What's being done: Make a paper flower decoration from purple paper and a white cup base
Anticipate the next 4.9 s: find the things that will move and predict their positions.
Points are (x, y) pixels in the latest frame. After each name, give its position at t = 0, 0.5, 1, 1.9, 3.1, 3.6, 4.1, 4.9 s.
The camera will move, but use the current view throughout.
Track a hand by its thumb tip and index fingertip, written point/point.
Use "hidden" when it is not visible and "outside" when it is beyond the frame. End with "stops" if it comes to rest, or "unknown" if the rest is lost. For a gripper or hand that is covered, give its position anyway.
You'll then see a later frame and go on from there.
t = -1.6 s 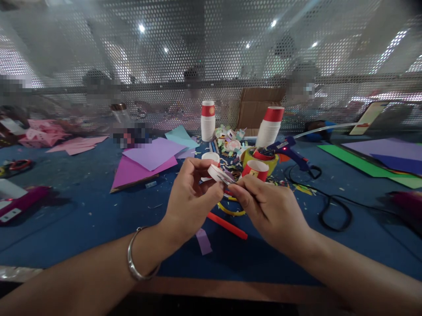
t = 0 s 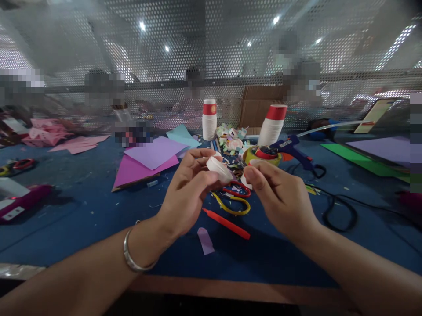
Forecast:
white cut-off cup base: (220, 169) (219, 171) (233, 190) (242, 203) (234, 191) (230, 201) (232, 190) (258, 198)
red paper cup without a bottom: (248, 179) (255, 172) (256, 155) hidden (275, 112) stops
small metal snips: (246, 165) (255, 157) (270, 144) hidden (278, 93) (247, 152) (247, 180) (267, 185)
red and white paper cup: (213, 160) (213, 160) (213, 160) (213, 160) (213, 160) (213, 160) (213, 160) (208, 167)
left hand: (218, 173)/(213, 157) (223, 169)/(220, 159) (241, 187)/(236, 175) (250, 212)/(242, 189) (239, 191)/(232, 176) (231, 212)/(234, 190) (237, 204)/(232, 174) (211, 167)/(206, 148)
right hand: (244, 169)/(251, 189) (247, 168)/(261, 172) (265, 151)/(266, 151) unknown

